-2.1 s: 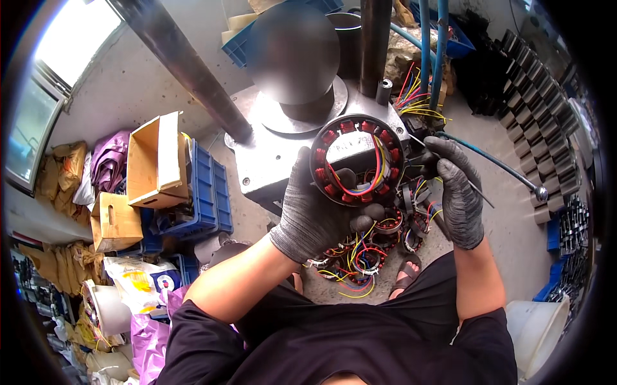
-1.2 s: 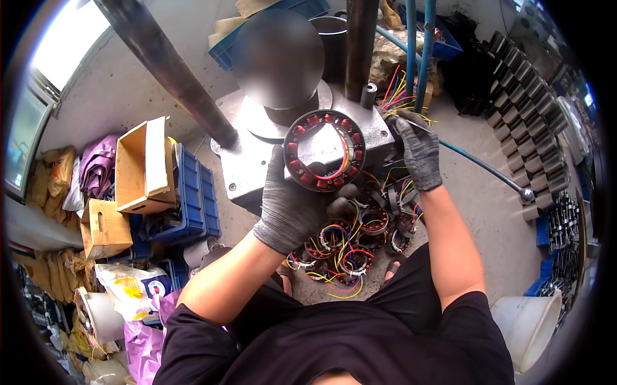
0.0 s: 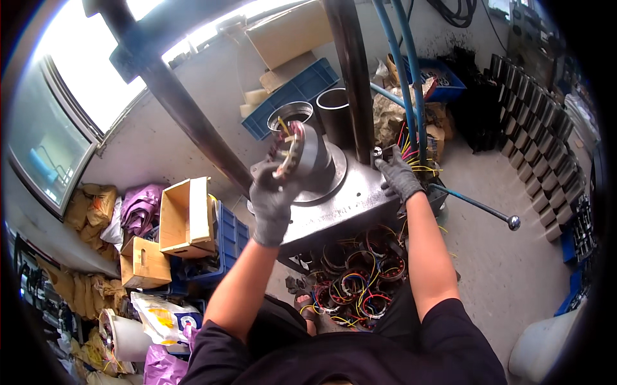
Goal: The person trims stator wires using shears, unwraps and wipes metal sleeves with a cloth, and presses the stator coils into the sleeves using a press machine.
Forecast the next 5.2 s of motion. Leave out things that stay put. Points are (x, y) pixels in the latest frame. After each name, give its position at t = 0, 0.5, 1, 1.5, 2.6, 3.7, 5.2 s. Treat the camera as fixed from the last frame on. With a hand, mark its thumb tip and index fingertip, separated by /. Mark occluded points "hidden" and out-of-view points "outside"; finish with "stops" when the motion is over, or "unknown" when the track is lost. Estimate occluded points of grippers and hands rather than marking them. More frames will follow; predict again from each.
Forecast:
stator ring with red coils and wires: (292, 152) (273, 107) (278, 109) (269, 113) stops
shiny steel sleeve: hidden hidden hidden hidden (242, 319) (359, 222) (380, 196)
leopard-print cloth: hidden hidden hidden hidden (240, 320) (358, 223) (396, 209)
left hand: (299, 180)/(287, 167) (282, 122)/(273, 118) (287, 127)/(270, 118) (273, 116)/(253, 101) (269, 297)/(254, 293) (329, 226)/(332, 215) (332, 221)/(323, 212)
right hand: (375, 163)/(390, 145) (372, 214)/(367, 209) (369, 243)/(356, 236) (374, 253)/(373, 248) (386, 287)/(368, 262) (384, 216)/(376, 204) (421, 188)/(404, 185)

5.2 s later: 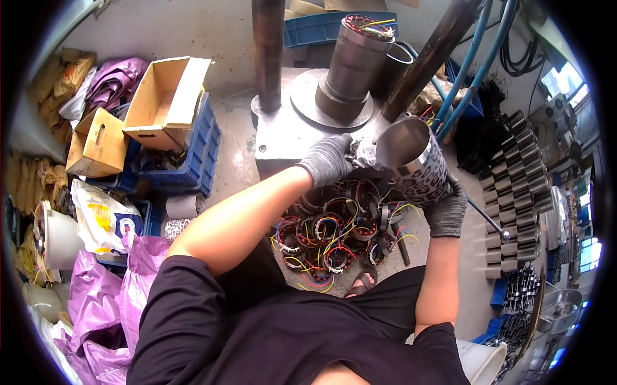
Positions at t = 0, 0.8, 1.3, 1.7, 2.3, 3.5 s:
shiny steel sleeve: (413, 161) (391, 132) stops
leopard-print cloth: (422, 179) (398, 116) (421, 160) (426, 177) (392, 220) (350, 234)
shiny steel sleeve: (179, 229) (179, 229) (179, 229) (179, 229) (186, 228) (193, 200)
leopard-print cloth: (179, 229) (179, 229) (179, 229) (179, 229) (186, 228) (193, 200)
left hand: (358, 160)/(350, 146) (350, 110)/(341, 99) (411, 177)/(412, 138) (373, 183)/(377, 170) (185, 220)/(175, 222) (186, 203)/(182, 194)
right hand: (450, 175)/(435, 163) (419, 134)/(415, 125) (430, 181)/(421, 162) (431, 193)/(427, 177) (407, 213)/(408, 198) (362, 234)/(353, 217)

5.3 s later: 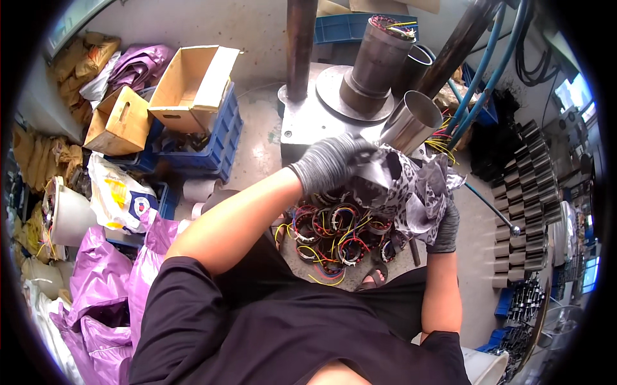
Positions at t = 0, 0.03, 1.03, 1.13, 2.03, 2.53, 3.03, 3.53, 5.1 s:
leopard-print cloth: (431, 197) (432, 197) (433, 118) (389, 93) (316, 76) (449, 121) (411, 198) (428, 184) (78, 315)
shiny steel sleeve: (393, 185) (394, 182) (375, 125) (351, 114) (296, 102) (320, 101) stops
leopard-print cloth: (386, 181) (386, 179) (380, 160) (358, 154) (268, 130) (363, 142) (376, 212) (423, 194) (88, 310)
left hand: (360, 165)/(372, 146) (366, 170)/(379, 152) (382, 216)/(395, 198) (383, 223)/(396, 215) (386, 202)/(393, 196) (388, 143)/(394, 143) (403, 198)/(409, 176) (406, 235)/(435, 190) (71, 316)/(70, 312)
right hand: (440, 197)/(432, 177) (440, 196)/(433, 176) (444, 141)/(439, 120) (388, 113)/(387, 108) (305, 103)/(299, 87) (489, 128)/(460, 110) (417, 198)/(409, 181) (437, 194)/(420, 178) (393, 229)/(388, 225)

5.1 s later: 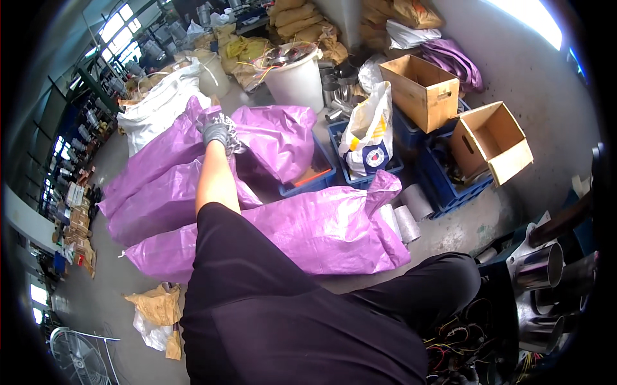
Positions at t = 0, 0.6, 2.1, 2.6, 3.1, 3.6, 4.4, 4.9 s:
open purple woven sack: (270, 142) (267, 130) (350, 133) (365, 134) (473, 198) stops
left hand: (212, 123)/(214, 120) (314, 139)/(312, 134) (309, 139)/(300, 136) (355, 130)/(351, 127) (532, 318)/(543, 308) (528, 335)/(555, 317) unknown
right hand: (460, 372)/(461, 367) (500, 340)/(508, 327) (415, 193)/(416, 189) (432, 188)/(441, 178) unknown

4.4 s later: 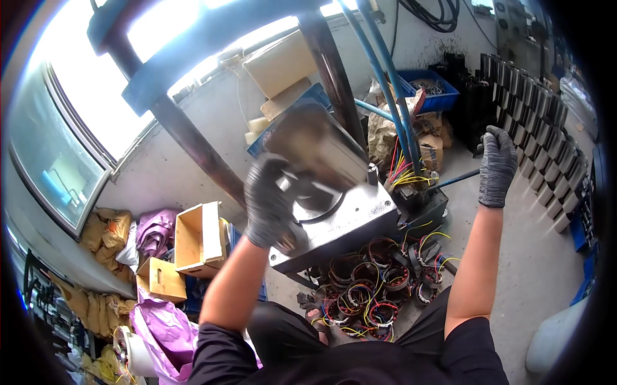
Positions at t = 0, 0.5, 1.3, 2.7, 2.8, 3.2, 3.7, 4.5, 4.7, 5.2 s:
shiny steel sleeve: (316, 149) (269, 99) (272, 109) (277, 114) (274, 115) stops
blue press lever with ball knob: (461, 178) (462, 179) (461, 180) (460, 184) (458, 186) (449, 200) (459, 220) stops
left hand: (310, 179)/(294, 167) (250, 80)/(247, 90) (265, 95)/(257, 97) (266, 97)/(257, 105) (265, 97)/(256, 106) (297, 164)/(279, 152) (324, 194)/(296, 180) (330, 182)/(291, 179) stops
right hand: (487, 135)/(486, 128) (484, 135)/(484, 132) (484, 134)/(484, 133) (481, 150)/(480, 141) (483, 158)/(481, 138) (482, 220)/(467, 207) (480, 277)/(486, 271) (477, 267)/(488, 264) stops

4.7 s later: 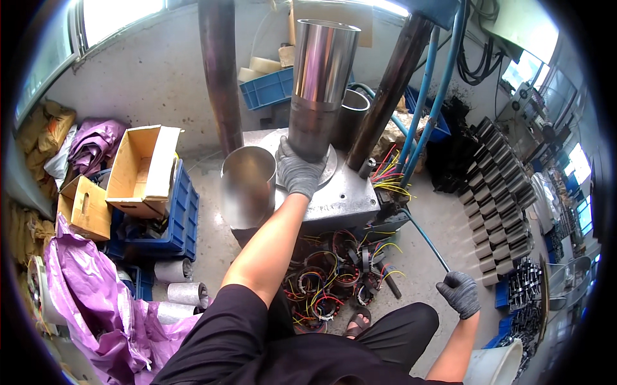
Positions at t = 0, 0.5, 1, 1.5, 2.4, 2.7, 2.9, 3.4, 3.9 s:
blue press lever with ball knob: (427, 241) (428, 241) (428, 240) (427, 241) (429, 237) (431, 239) (432, 234) (425, 232) (449, 205)
right hand: (439, 287)/(448, 287) (439, 286)/(448, 286) (440, 286)/(448, 286) (444, 284)/(443, 280) (454, 282)/(448, 277) (454, 284)/(447, 279) (458, 277)/(452, 272) (458, 273)/(453, 256) (489, 175)/(498, 156)

